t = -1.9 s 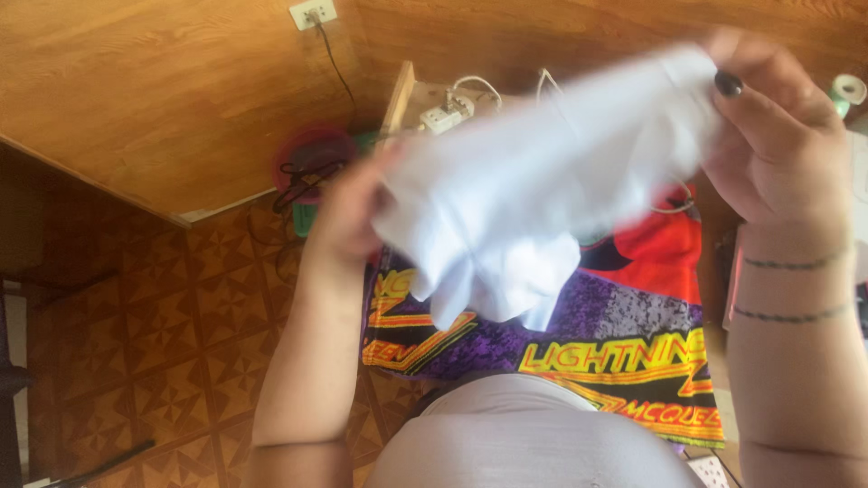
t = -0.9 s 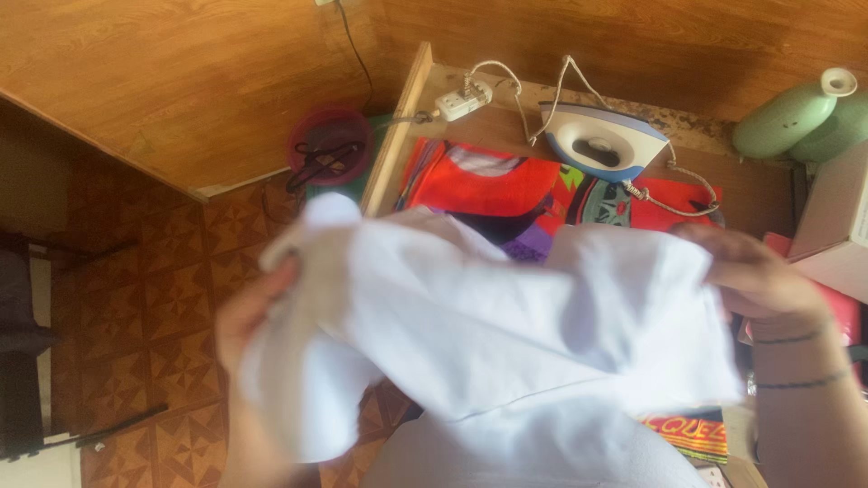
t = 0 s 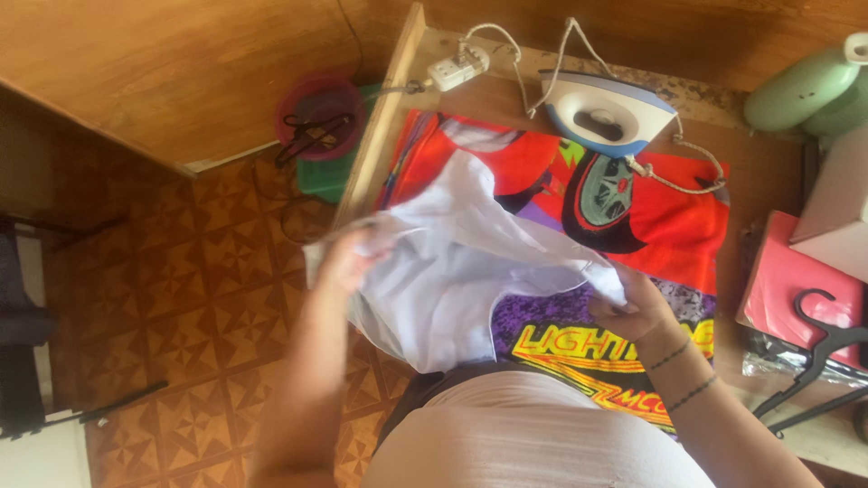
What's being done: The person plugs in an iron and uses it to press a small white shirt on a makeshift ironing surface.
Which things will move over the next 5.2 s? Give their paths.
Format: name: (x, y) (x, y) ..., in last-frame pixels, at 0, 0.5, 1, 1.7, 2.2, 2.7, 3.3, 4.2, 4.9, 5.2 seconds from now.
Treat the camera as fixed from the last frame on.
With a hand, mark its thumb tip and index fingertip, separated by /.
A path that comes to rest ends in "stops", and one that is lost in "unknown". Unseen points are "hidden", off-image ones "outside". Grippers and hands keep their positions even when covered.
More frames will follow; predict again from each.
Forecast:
small white shirt: (450, 271) (453, 265) (465, 269) hidden outside (552, 317) (528, 258) (509, 194) (513, 187) (534, 205)
blue and white iron: (606, 114) (606, 114) (606, 114) (606, 114) (606, 114) (606, 114) (606, 114) (592, 110) (625, 171) (662, 190)
left hand: (369, 230)/(377, 224) (423, 188)/(419, 177) (429, 190)/(404, 196) (298, 304)/(295, 273) (214, 426)/(212, 407) (469, 150)/(467, 132) (444, 226)/(425, 231) (516, 227)/(512, 192) stops
right hand: (605, 254)/(595, 260) (552, 298)/(537, 305) (549, 284)/(540, 273) (675, 291)/(687, 292) (719, 446)/(733, 440) (628, 258)/(655, 222) (606, 291)/(623, 282) (573, 162)/(580, 137) (617, 183)/(651, 177) (651, 196)/(688, 190)

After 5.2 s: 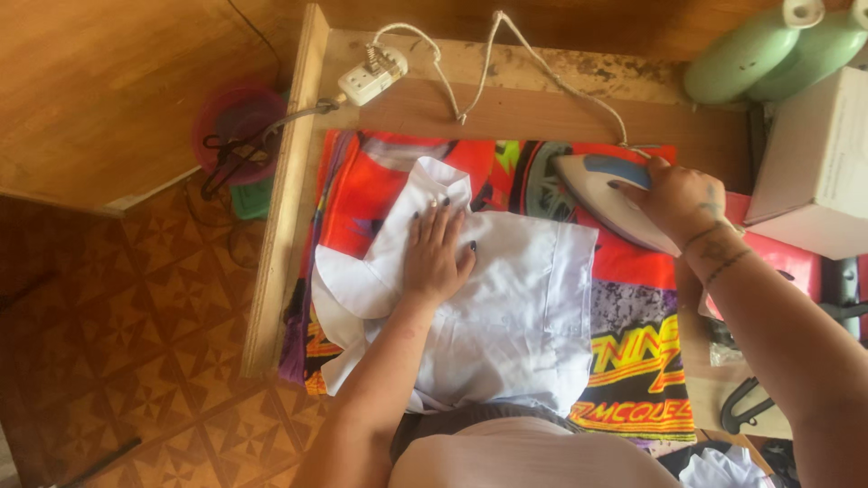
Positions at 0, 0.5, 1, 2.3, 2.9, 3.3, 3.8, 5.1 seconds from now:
small white shirt: (472, 298) (548, 296) (548, 296) (548, 296) (548, 296) (548, 296) (548, 296) (478, 322)
blue and white iron: (627, 198) (786, 143) (787, 168) (740, 235) (746, 243) (745, 245) (724, 240) (533, 280)
left hand: (470, 252)/(460, 213) (598, 215)/(593, 167) (536, 212)/(539, 181) (695, 216)/(668, 196) (671, 216)/(664, 193) (677, 222)/(671, 199) (643, 256)/(609, 241) (412, 258)/(383, 253)
right hand: (614, 187)/(652, 172) (768, 135)/(815, 144) (766, 170)/(807, 172) (701, 161)/(723, 151) (698, 166)/(725, 153) (691, 171)/(720, 153) (693, 174)/(714, 145) (531, 252)/(550, 233)

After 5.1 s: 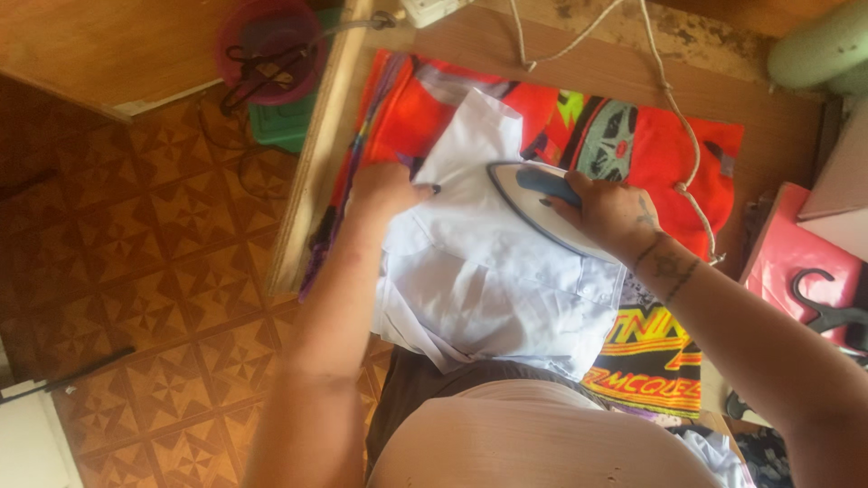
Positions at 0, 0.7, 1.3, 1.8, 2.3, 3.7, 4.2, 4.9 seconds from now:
small white shirt: (488, 258) (485, 256) (482, 253) (477, 245) (477, 249) (501, 283) stops
blue and white iron: (559, 206) (482, 166) (519, 171) (531, 158) (506, 153) (507, 249) (493, 242) (447, 231)
left hand: (432, 193)/(404, 184) (416, 218)/(397, 213) (419, 222)/(405, 215) (420, 224)/(401, 218) (422, 208)/(401, 205) (384, 217)/(382, 218) (365, 232)/(358, 233) (374, 286)/(355, 265)
right hand: (552, 203)/(575, 190) (470, 153)/(497, 148) (511, 161)/(541, 153) (524, 149)/(555, 142) (495, 144)/(519, 136) (494, 252)/(506, 230) (483, 251)/(494, 227) (437, 230)/(451, 205)

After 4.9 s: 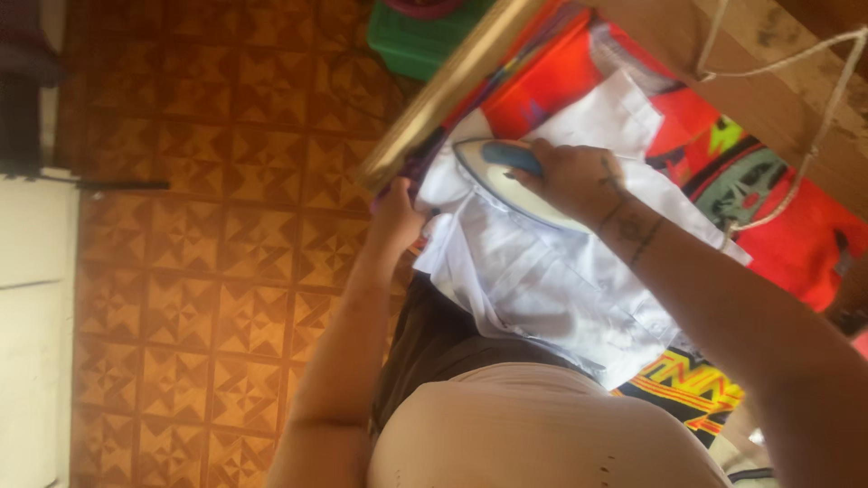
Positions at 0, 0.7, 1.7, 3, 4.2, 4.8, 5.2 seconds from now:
small white shirt: (563, 251) (553, 240) (560, 246) (574, 226) (569, 210) (578, 206) (569, 209)
blue and white iron: (522, 180) (545, 157) (594, 214) (607, 166) (700, 194) (734, 242) (716, 261)
left hand: (424, 212)/(411, 184) (470, 131)/(439, 131) (463, 130)/(450, 147) (485, 144)/(460, 147) (540, 174)/(533, 121) (502, 150)/(498, 110) (501, 150)/(498, 111)
right hand: (513, 176)/(535, 155) (535, 146)/(565, 135) (595, 233)/(618, 216) (592, 158)/(632, 152) (695, 174)/(733, 188) (730, 255)/(759, 237) (719, 294)/(737, 272)

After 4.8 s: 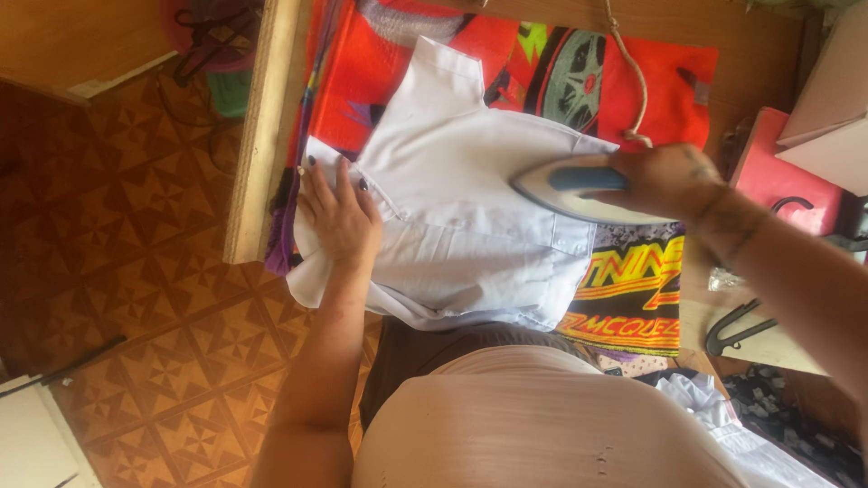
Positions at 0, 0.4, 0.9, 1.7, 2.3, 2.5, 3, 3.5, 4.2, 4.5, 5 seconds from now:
blue and white iron: (594, 187) (587, 209) (598, 181) (565, 188) (515, 214) (528, 190) (534, 182) (493, 176) (622, 208) (531, 181) (627, 156)
left hand: (363, 191)/(340, 159) (361, 192)/(340, 159) (354, 190)/(332, 160) (342, 185)/(307, 184) (327, 187)/(315, 183) (324, 191)/(311, 185) (323, 187)/(311, 183) (316, 182)/(308, 179) (346, 172)/(304, 155) (410, 169)/(396, 133) (411, 171)/(395, 134)
right hand: (593, 201)/(613, 173) (602, 238)/(611, 211) (616, 223)/(613, 190) (593, 215)/(605, 178) (543, 242)/(550, 213) (557, 212)/(547, 180) (551, 195)/(559, 164) (506, 201)/(519, 168) (617, 222)/(662, 213) (513, 200)/(551, 193) (608, 152)/(647, 159)

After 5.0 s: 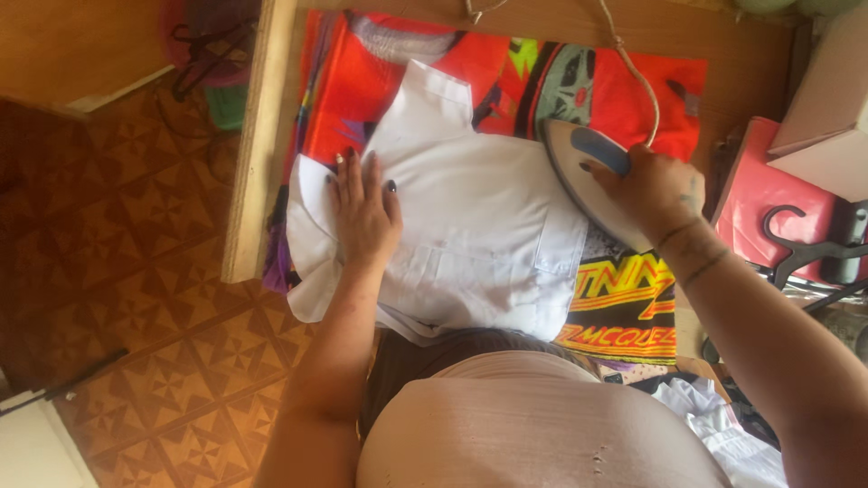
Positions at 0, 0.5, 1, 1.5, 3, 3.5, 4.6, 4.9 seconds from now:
small white shirt: (445, 224) (438, 221) (451, 238) (452, 243) (445, 218) (513, 187) (366, 192) (386, 245)
blue and white iron: (599, 179) (586, 159) (571, 236) (508, 199) (587, 107) stops
left hand: (392, 189)/(375, 153) (390, 192)/(368, 152) (352, 218)/(320, 189) (359, 228)/(303, 207) (352, 231)/(337, 234) (429, 253)/(438, 256) (198, 178)/(269, 147) (214, 234)/(272, 204)
right hand: (588, 167)/(629, 173) (579, 147)/(622, 157) (566, 227)/(609, 211) (490, 171)/(497, 159) (352, 274)/(357, 244) (571, 181)/(583, 172) (579, 150)/(581, 139) (636, 257)/(649, 247)

